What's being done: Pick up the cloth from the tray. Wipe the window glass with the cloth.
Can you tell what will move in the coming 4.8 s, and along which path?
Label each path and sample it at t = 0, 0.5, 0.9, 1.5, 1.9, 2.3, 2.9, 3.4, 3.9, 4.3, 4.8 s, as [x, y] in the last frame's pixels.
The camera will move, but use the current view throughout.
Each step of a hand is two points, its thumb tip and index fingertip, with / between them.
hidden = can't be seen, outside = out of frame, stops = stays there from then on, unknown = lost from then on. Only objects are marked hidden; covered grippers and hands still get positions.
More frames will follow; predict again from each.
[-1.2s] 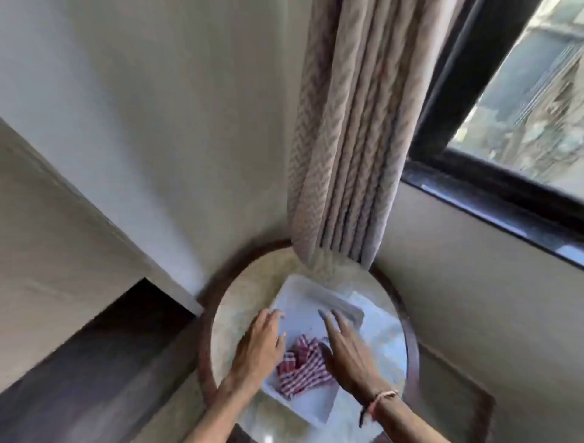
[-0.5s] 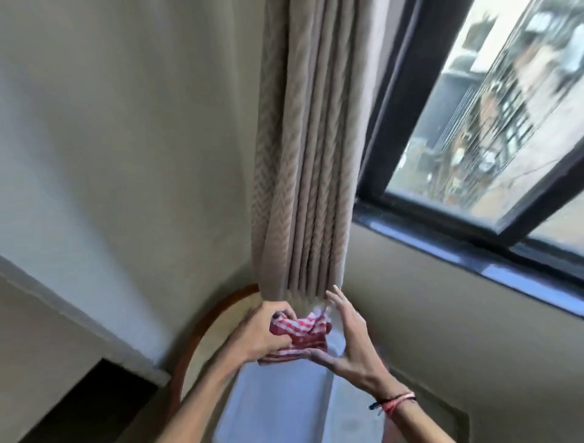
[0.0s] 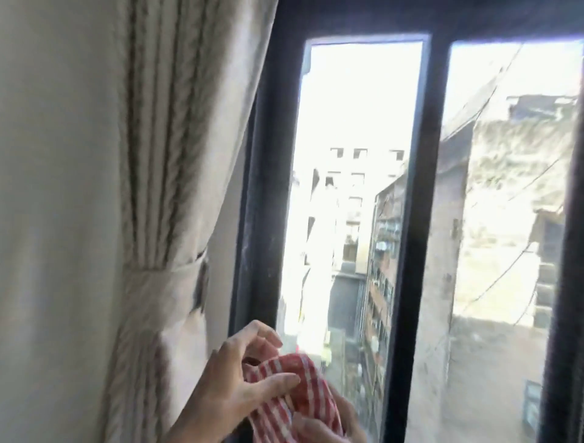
red and white checkered cloth: [292, 397] [408, 155] [348, 229] [374, 203] [349, 255] [363, 123] [358, 193] [368, 175] [386, 155] [367, 252] outside
left hand: [305, 386]/[283, 348] [306, 186]/[292, 162] [300, 185]/[293, 161] [297, 195]/[293, 169] [295, 202]/[292, 175] [302, 196]/[293, 171] [300, 198]/[291, 174] [312, 206]/[304, 175] [310, 207]/[303, 174] [316, 205]/[302, 177] [441, 187]/[436, 157]
right hand: [284, 442]/[283, 389] [388, 154]/[388, 139] [337, 243]/[320, 227] [362, 206]/[352, 192] [322, 261]/[319, 248] [348, 116]/[341, 112] [344, 204]/[338, 184] [346, 186]/[343, 162] [362, 157]/[362, 136] [338, 259]/[322, 259] [573, 171]/[580, 153]

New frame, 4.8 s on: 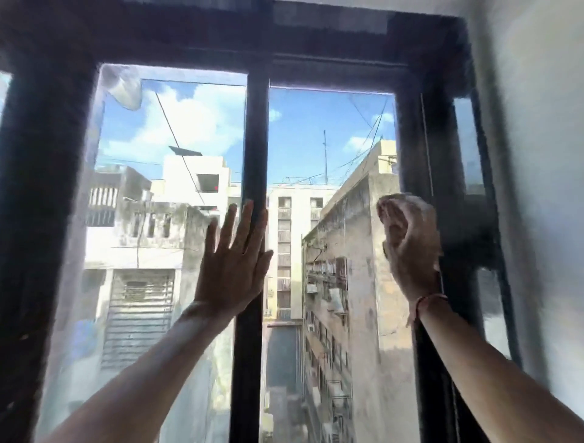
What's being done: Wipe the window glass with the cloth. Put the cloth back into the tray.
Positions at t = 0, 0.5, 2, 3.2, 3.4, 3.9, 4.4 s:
red and white checkered cloth: [406, 224] [369, 277] [355, 265] [326, 325] [350, 428] hidden hidden
left hand: [267, 247]/[259, 211] [264, 248]/[261, 213] [255, 265]/[255, 227] [262, 270]/[260, 233] [277, 364]/[271, 296] unknown
right hand: [393, 222]/[395, 204] [355, 281]/[345, 262] [328, 268]/[323, 248] [308, 337]/[287, 336] [338, 439]/[312, 432] unknown

